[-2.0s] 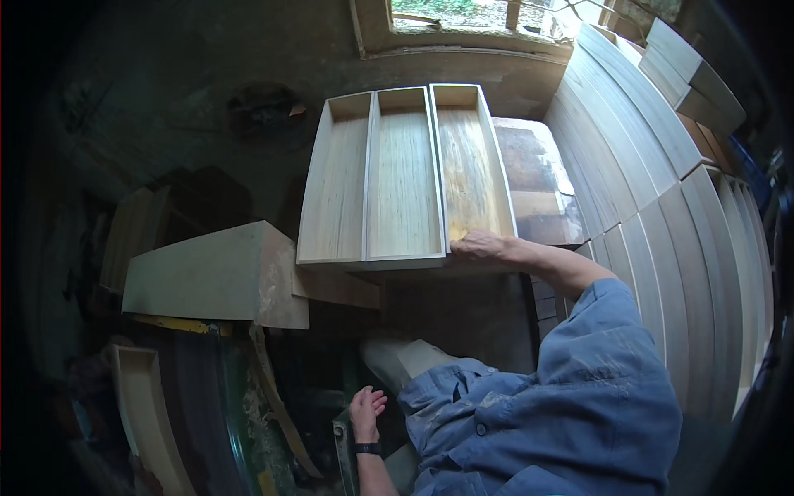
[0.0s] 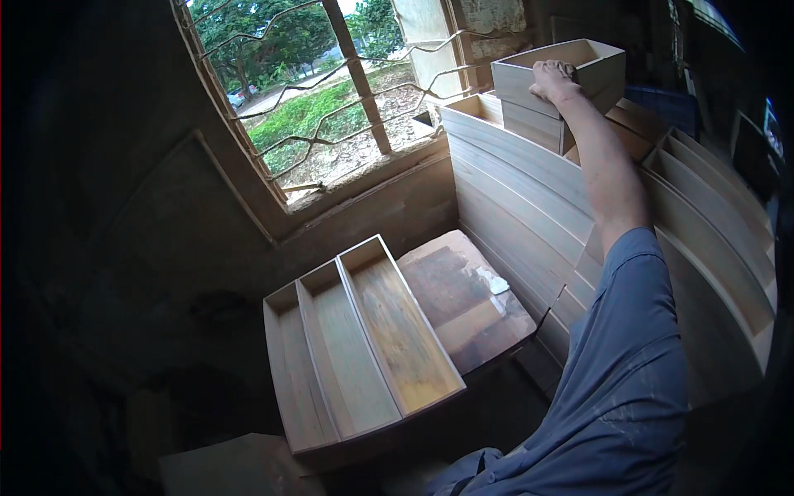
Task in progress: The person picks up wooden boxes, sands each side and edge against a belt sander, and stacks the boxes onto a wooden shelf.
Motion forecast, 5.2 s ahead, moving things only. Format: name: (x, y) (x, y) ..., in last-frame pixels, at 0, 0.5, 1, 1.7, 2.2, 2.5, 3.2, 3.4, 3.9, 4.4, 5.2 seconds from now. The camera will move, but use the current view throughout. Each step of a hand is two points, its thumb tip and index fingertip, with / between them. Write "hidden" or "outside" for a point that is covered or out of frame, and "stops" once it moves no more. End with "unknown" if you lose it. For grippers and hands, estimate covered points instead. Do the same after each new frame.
pale wooden box with knots: hidden (530, 20) (111, 132) hidden hidden hidden hidden hidden outside hidden hidden

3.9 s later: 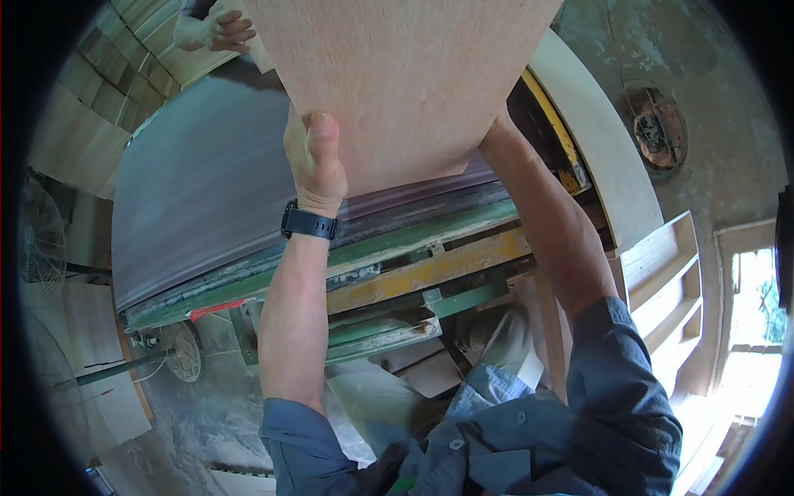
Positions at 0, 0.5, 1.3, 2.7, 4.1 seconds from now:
pale wooden box with knots: (403, 74) (380, 89) (307, 87) (40, 281) (319, 156)
left hand: (315, 118)/(322, 86) (300, 125)/(297, 83) (230, 172)/(235, 119) (132, 391)/(123, 308) (151, 162)/(165, 178)

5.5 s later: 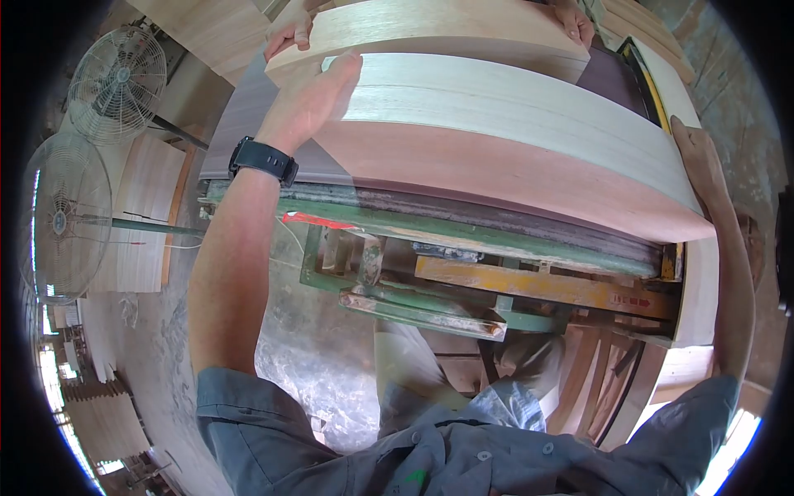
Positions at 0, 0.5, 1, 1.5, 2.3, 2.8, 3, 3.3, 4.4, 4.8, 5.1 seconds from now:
pale wooden box with knots: (502, 146) (531, 138) (734, 274) (715, 72) (576, 75) (601, 98) (596, 102) (572, 92) outside (151, 115) (519, 224)
left hand: (354, 57)/(340, 58) (365, 48)/(326, 21) unknown

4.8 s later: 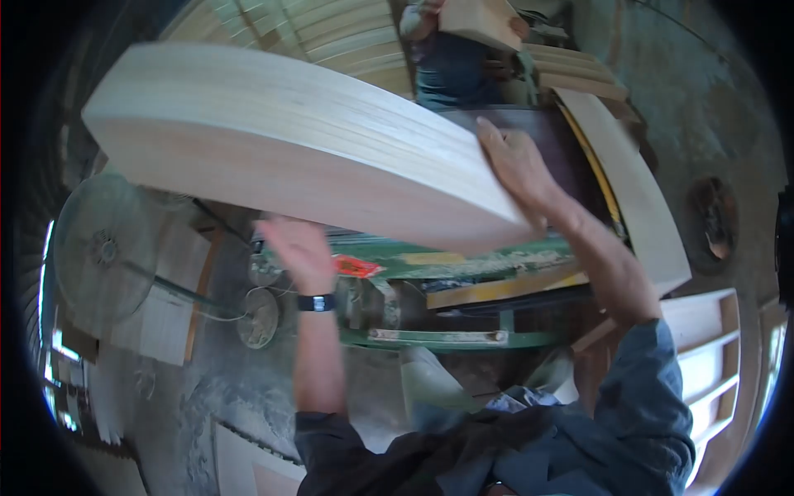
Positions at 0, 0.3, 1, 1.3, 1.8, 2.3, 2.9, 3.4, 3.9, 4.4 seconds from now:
pale wooden box with knots: (316, 149) (446, 186) (488, 184) (478, 182) (454, 180) (441, 182) (438, 184) (453, 181) (439, 226) (468, 219)
left hand: (250, 230)/(265, 189) (217, 190)/(230, 173) (351, 169)/(362, 168) (348, 169)/(358, 167) (346, 169)/(351, 167) (344, 171)/(348, 168) (343, 174)/(349, 167) (351, 171)/(360, 167) (266, 251)/(270, 233) (275, 209)/(300, 209)
right hand: (484, 125)/(490, 162) (556, 129)/(573, 148) (566, 133)/(579, 150) (565, 132)/(578, 147) (563, 132)/(580, 151) (564, 132)/(582, 151) (567, 132)/(580, 152) (564, 130)/(579, 147) (539, 123)/(561, 140) (634, 130)/(603, 127)

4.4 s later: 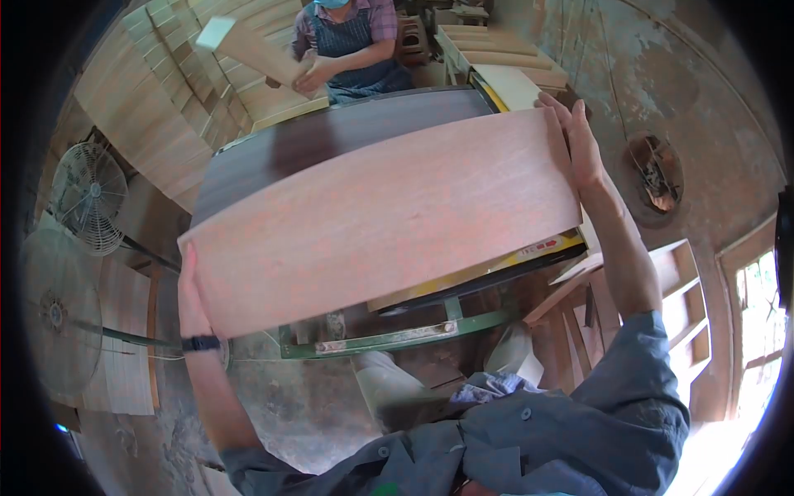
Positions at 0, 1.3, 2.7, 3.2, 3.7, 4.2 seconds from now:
pale wooden box with knots: (385, 223) (419, 188) (376, 165) (388, 195) (405, 179) (398, 180)
left hand: (185, 247)/(212, 239) (291, 164)/(280, 175) (130, 220)/(167, 202) (151, 252)/(191, 235) (288, 238)/(284, 227) (292, 229)/(290, 218)
right hand: (567, 99)/(530, 100) (520, 120)/(523, 104) (603, 56)/(564, 61) (559, 145)/(560, 137) (524, 178)/(526, 172) (526, 181)/(526, 171)

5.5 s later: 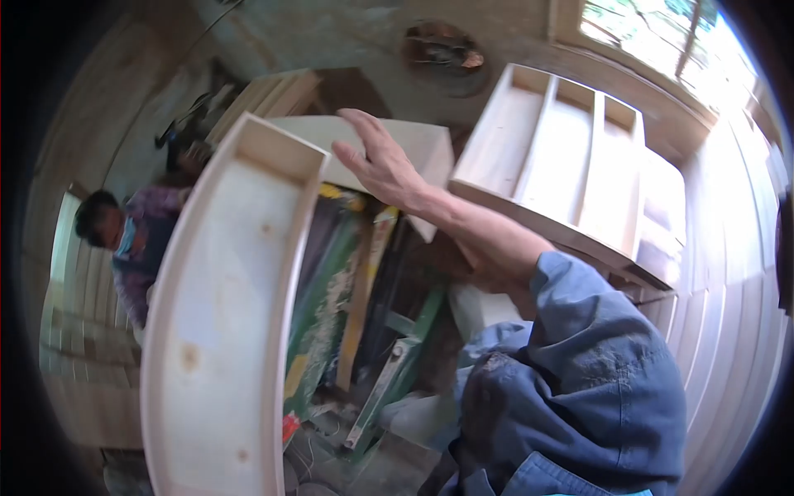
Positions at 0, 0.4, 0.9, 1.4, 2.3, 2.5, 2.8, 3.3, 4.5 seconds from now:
pale wooden box with knots: hidden (459, 146) (664, 171) (683, 197) (661, 196) stops
plain light wooden box: hidden hidden hidden hidden hidden hidden hidden (632, 28) (184, 282)

